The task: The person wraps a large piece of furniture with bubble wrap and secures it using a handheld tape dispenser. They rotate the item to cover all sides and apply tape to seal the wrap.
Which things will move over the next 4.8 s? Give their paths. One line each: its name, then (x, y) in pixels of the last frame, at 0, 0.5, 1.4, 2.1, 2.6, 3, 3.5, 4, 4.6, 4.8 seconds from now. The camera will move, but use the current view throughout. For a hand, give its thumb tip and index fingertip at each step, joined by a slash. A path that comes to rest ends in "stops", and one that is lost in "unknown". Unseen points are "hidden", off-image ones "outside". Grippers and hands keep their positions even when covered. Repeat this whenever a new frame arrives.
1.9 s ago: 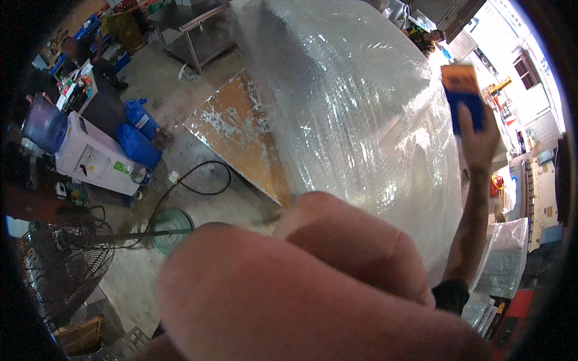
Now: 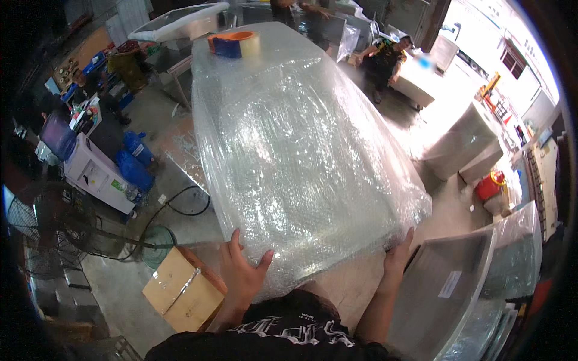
blue and orange tape dispenser: (234, 44) (234, 44) (234, 44) (234, 44) (233, 39) (298, 151) (344, 301) (327, 326) (307, 316) (311, 313)
left hand: (271, 252)/(232, 228) (299, 270)/(273, 258) (289, 295)/(286, 295) (320, 263)/(311, 231) (316, 267)/(315, 242) (308, 275)/(312, 249) (277, 331)/(296, 335) (315, 304)/(321, 296) (309, 295)/(305, 294) (299, 276)/(296, 277)
right hand: (412, 226)/(402, 222) (430, 209)/(427, 206) (411, 200)/(406, 205) (298, 48)/(306, 45) (233, 48)/(243, 42) (310, 175)/(322, 160) (343, 315)/(345, 295) (318, 334)/(329, 323) (302, 331)/(318, 308) (310, 330)/(323, 308)

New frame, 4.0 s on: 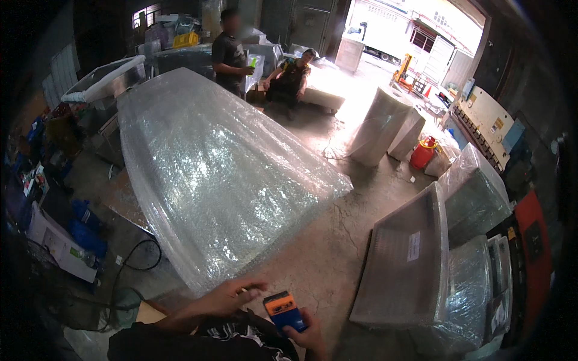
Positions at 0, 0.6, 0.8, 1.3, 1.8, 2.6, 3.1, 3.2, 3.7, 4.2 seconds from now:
blue and orange tape dispenser: (285, 315) (261, 310) (263, 306) (265, 289) (259, 288) (282, 297) (289, 300) (294, 300) (318, 283) (297, 281)
left hand: (255, 290)/(262, 285) (250, 287)/(249, 290) (231, 269)/(231, 272) (215, 222)/(212, 198) (243, 290)/(256, 273) (227, 291)/(248, 273) (299, 232)/(313, 215) (292, 226)/(305, 204) (294, 259)/(292, 240) (286, 255)/(286, 259)
right hand: (281, 325)/(289, 313) (263, 326)/(270, 302) (269, 322)/(275, 300) (266, 294)/(269, 293) (259, 289)/(259, 288) (274, 302)/(280, 287) (291, 303)/(289, 309) (296, 302)/(293, 308) (315, 291)/(318, 281) (300, 290)/(302, 273)

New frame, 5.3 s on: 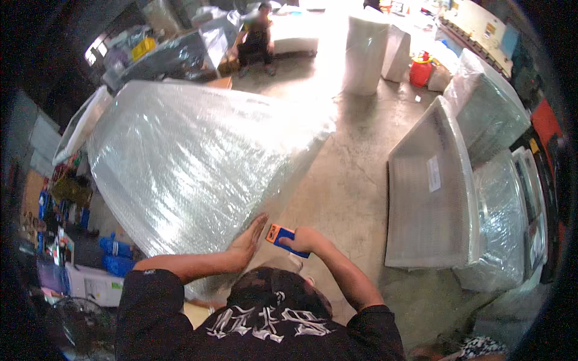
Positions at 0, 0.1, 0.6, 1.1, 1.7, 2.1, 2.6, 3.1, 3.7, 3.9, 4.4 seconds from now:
blue and orange tape dispenser: (286, 240) (323, 234) (313, 255) (350, 227) (322, 217) (301, 209) (308, 212) (306, 216) (308, 200) (334, 197) (139, 96)
left hand: (252, 245)/(262, 226) (251, 243)/(262, 224) (291, 194)/(293, 165) (310, 208)/(306, 186) (284, 177)/(285, 179) (262, 160)/(256, 141) (281, 212)/(291, 191) (274, 214)/(281, 194) (280, 207)/(294, 188) (296, 209)/(290, 189) (289, 200)/(279, 185)
right hand: (282, 242)/(297, 242) (292, 245)/(305, 239) (314, 251)/(316, 260) (345, 234)/(349, 225) (326, 226)/(329, 206) (301, 211)/(302, 210) (305, 211)/(320, 213) (299, 215)/(306, 215) (303, 205)/(313, 198) (320, 221)/(324, 208) (151, 99)/(150, 85)

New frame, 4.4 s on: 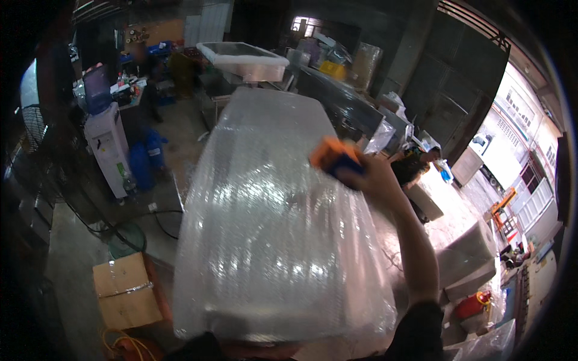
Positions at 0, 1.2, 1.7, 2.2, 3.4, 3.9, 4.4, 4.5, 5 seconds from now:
blue and orange tape dispenser: (339, 162) (300, 117) (300, 117) (300, 117) (300, 117) (300, 117) (340, 139) (401, 216) (342, 354)
left hand: (312, 336)/(318, 319) (332, 337)/(344, 318) (318, 339)/(343, 314) (321, 342)/(344, 317) (333, 342)/(351, 323) (339, 339)/(356, 323) (333, 341)/(352, 320) (331, 342)/(350, 320) (325, 343)/(350, 316)
right hand: (342, 179)/(351, 160) (380, 327)/(374, 321) (374, 335)/(365, 327) (370, 334)/(359, 327) (321, 340)/(310, 337) (338, 134)/(349, 128) (338, 150)/(345, 149) (403, 228)/(392, 222) (360, 346)/(339, 349)

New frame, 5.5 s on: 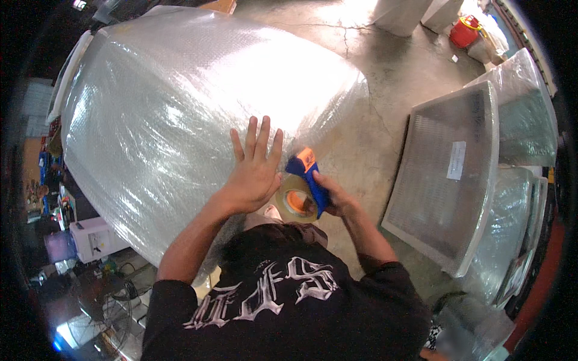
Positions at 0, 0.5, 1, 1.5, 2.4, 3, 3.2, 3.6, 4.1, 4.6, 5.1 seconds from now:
blue and orange tape dispenser: (303, 186) (273, 227) (319, 187) (272, 239) (285, 199) (283, 276) (324, 203) (305, 174) (331, 184) (319, 166) (338, 117)
left hand: (278, 176)/(278, 131) (254, 204)/(267, 184) (242, 235)/(247, 215) (278, 233)/(280, 203) (237, 264)/(239, 246) (232, 240)/(237, 220) (231, 263)/(229, 248) (285, 186)/(301, 151) (272, 186)/(283, 165) (300, 157)/(309, 134) (299, 175)/(294, 164)
right hand: (313, 173)/(299, 183) (267, 219)/(272, 230) (339, 175)/(317, 184) (268, 213)/(258, 224) (297, 182)/(279, 196) (268, 268)/(284, 261) (323, 197)/(316, 200) (303, 167)/(303, 179) (327, 180)/(328, 184) (316, 163)/(324, 169) (341, 115)/(337, 126)

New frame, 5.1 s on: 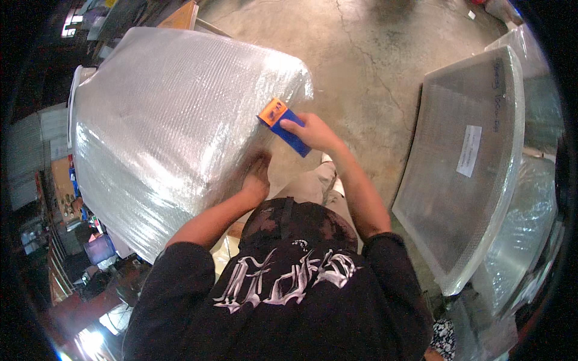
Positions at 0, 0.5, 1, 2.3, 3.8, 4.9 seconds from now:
blue and orange tape dispenser: (284, 127) (351, 146) (321, 121) (415, 125) (159, 274) (128, 200)
left hand: (266, 185)/(262, 172) (279, 146)/(289, 124) (297, 177)/(285, 180) (358, 125)/(349, 113) (134, 266)/(141, 260) (161, 137)/(188, 107)
right hand: (284, 126)/(292, 133) (317, 155)/(329, 151) (324, 121)/(331, 113) (415, 109)/(408, 119) (155, 281)/(164, 269) (120, 188)/(132, 197)

